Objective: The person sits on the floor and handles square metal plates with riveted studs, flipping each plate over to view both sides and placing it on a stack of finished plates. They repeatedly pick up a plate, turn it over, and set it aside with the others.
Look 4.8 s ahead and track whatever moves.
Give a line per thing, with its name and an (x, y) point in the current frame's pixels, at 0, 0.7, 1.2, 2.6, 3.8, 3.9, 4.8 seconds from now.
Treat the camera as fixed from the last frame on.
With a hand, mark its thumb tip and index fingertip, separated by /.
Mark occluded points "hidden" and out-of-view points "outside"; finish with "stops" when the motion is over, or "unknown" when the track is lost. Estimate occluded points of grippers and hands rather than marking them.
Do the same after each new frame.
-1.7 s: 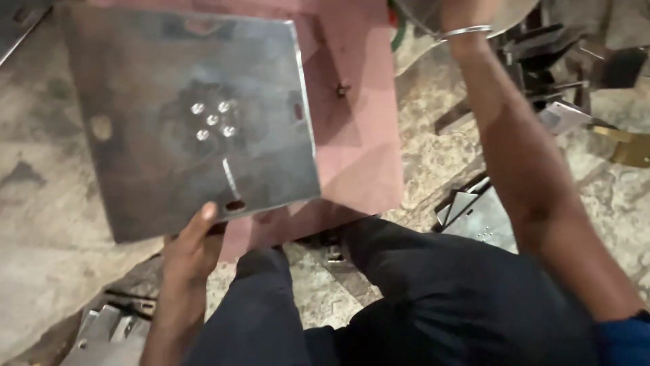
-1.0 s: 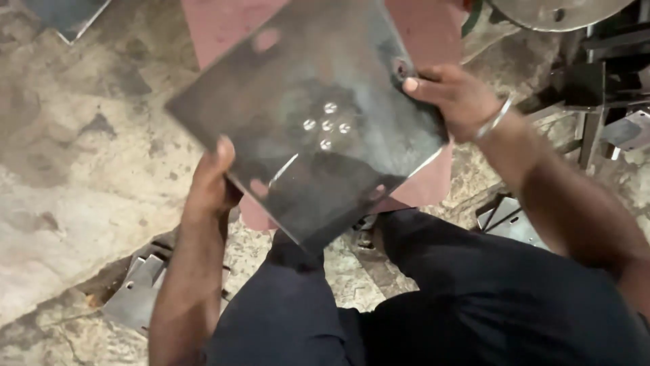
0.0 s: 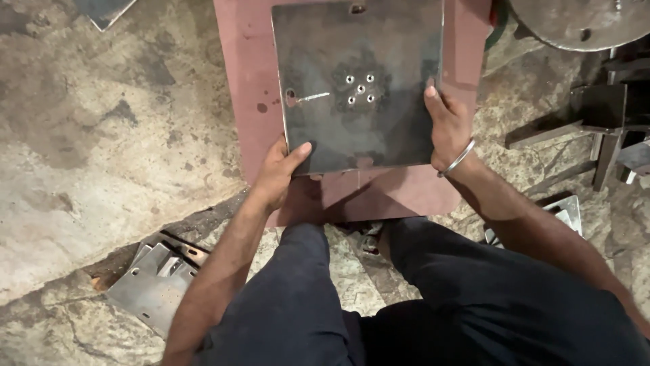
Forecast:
dark grey square metal plate: (361, 88) (356, 87) (352, 77) (347, 78) (346, 75) (343, 79) (282, 65)
left hand: (306, 146)/(312, 134) (304, 141)/(308, 140) (306, 138)/(291, 145) (313, 164)/(274, 144) (299, 150)/(293, 145) (295, 151)/(294, 146) (270, 177)/(269, 136)
right hand: (430, 89)/(421, 88) (421, 97)/(418, 102) (420, 115)/(426, 104) (404, 101)/(428, 97) (416, 82)/(413, 86) (410, 81)/(399, 83) (477, 68)/(450, 43)

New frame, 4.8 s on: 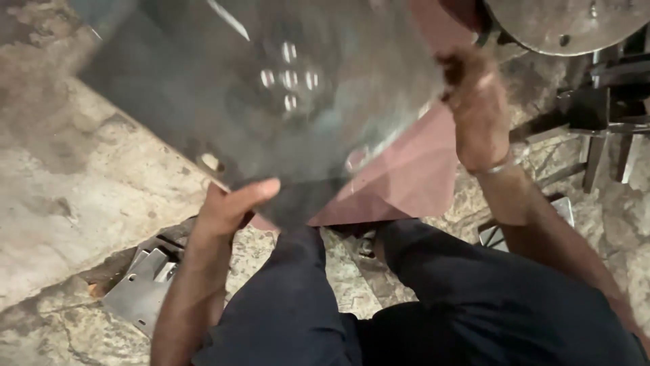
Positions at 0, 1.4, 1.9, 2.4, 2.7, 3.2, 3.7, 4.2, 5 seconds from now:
dark grey square metal plate: (288, 78) (356, 97) (354, 98) (354, 94) (352, 98) (348, 101) (356, 96) (325, 49) (372, 99)
left hand: (275, 185)/(274, 145) (307, 154)/(308, 142) (310, 162)/(296, 150) (308, 158)/(296, 152) (310, 160)/(286, 158) (304, 164)/(286, 162) (302, 167)/(300, 145) (309, 157)/(308, 131) (316, 165)/(318, 150)
right hand: (474, 83)/(448, 59) (420, 114)/(412, 120) (407, 128)/(417, 124) (406, 130)/(419, 113) (402, 135)/(421, 116) (403, 127)/(414, 118) (429, 103)/(420, 97) (505, 92)/(454, 73) (444, 120)/(431, 127)

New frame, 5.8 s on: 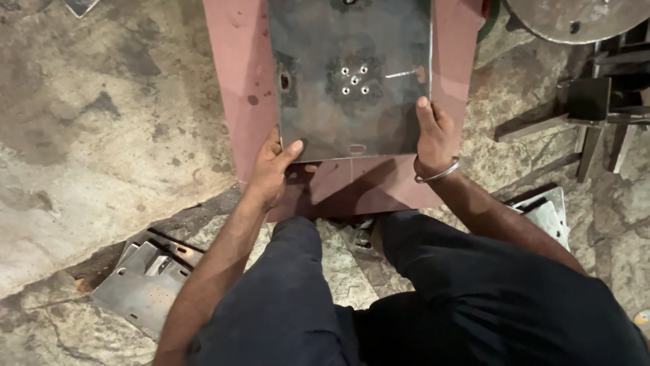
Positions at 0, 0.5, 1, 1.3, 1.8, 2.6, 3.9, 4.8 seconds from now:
dark grey square metal plate: (354, 80) (353, 77) (343, 82) (344, 79) (341, 78) (343, 84) (350, 98) (350, 81)
left hand: (298, 142)/(301, 128) (296, 140)/(298, 127) (301, 165)/(261, 140) (301, 162)/(262, 137) (300, 160)/(262, 139) (294, 155)/(288, 149) (303, 146)/(300, 125) (303, 120)/(297, 103)
right hand: (425, 100)/(416, 115) (408, 115)/(416, 107) (395, 117)/(414, 108) (397, 115)/(417, 107) (395, 113)/(418, 105) (419, 92)/(408, 98) (438, 101)/(435, 125) (432, 91)/(420, 109)

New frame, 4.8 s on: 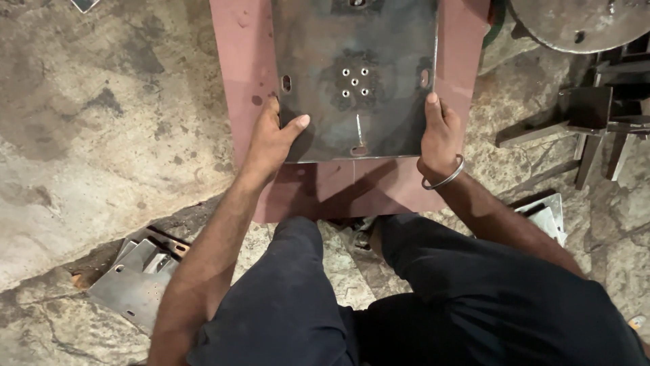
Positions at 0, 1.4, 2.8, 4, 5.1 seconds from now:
bluish square metal plate: (84, 4) (84, 4) (84, 4) (84, 4) outside
left hand: (306, 118)/(301, 101) (304, 141)/(280, 131) (305, 132)/(300, 117) unknown
right hand: (435, 96)/(423, 113) (416, 100)/(419, 101) (428, 84)/(425, 78) (459, 91)/(434, 90) (426, 120)/(413, 120)

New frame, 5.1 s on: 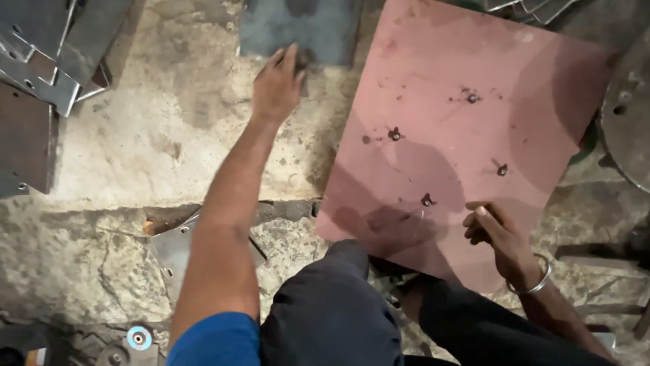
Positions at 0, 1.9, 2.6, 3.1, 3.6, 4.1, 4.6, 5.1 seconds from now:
bluish square metal plate: (300, 22) (176, 165) (168, 184) (167, 228) (214, 233) (288, 233) (381, 173) (389, 160)
left hand: (303, 73)/(293, 44) (175, 186)/(165, 183) (168, 184)/(162, 181) (184, 240)/(180, 234) (282, 261)/(244, 232) (269, 208)/(283, 207) (334, 168)/(333, 169) (340, 163)/(331, 161)
right hand: (481, 212)/(468, 209) (601, 317)/(606, 273) outside (279, 321)/(311, 279) (250, 228)/(272, 219) (355, 204)/(358, 204) (445, 189)/(446, 189) (438, 181)/(443, 179)

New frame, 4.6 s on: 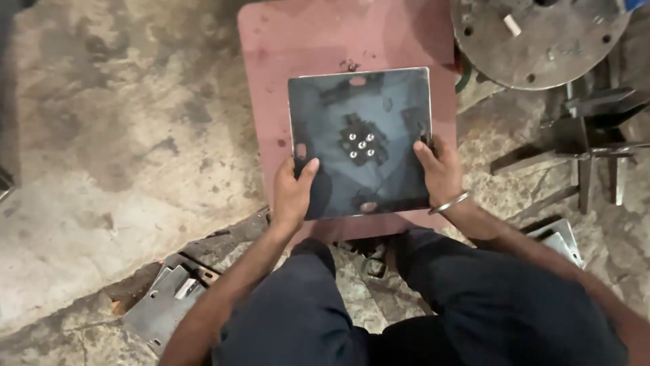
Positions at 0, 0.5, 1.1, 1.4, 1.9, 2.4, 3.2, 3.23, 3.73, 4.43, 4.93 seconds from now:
bluish square metal plate: (362, 145) (358, 141) (356, 140) (356, 140) (349, 133) (353, 128) (349, 135) (348, 135) (355, 128) (346, 120) (351, 116)
white chalk stick: (512, 24) (512, 24) hidden hidden hidden hidden hidden hidden hidden (374, 128) (412, 102)
left hand: (315, 160)/(313, 163) (317, 156)/(307, 157) (316, 157)/(301, 149) (315, 158)/(302, 153) (306, 164)/(294, 147) (310, 179)/(299, 167) (306, 182)/(298, 174) (306, 182)/(298, 174) (301, 168)/(309, 178) (293, 155)/(300, 170) (297, 153)/(304, 166)
right hand: (417, 143)/(417, 144) (407, 141)/(410, 138) (405, 142)/(413, 132) (404, 141)/(415, 128) (409, 165)/(414, 154) (411, 156)/(418, 154) (406, 159)/(413, 158) (406, 159)/(412, 158) (424, 137)/(428, 140) (373, 150)/(376, 142) (432, 116)/(429, 116)

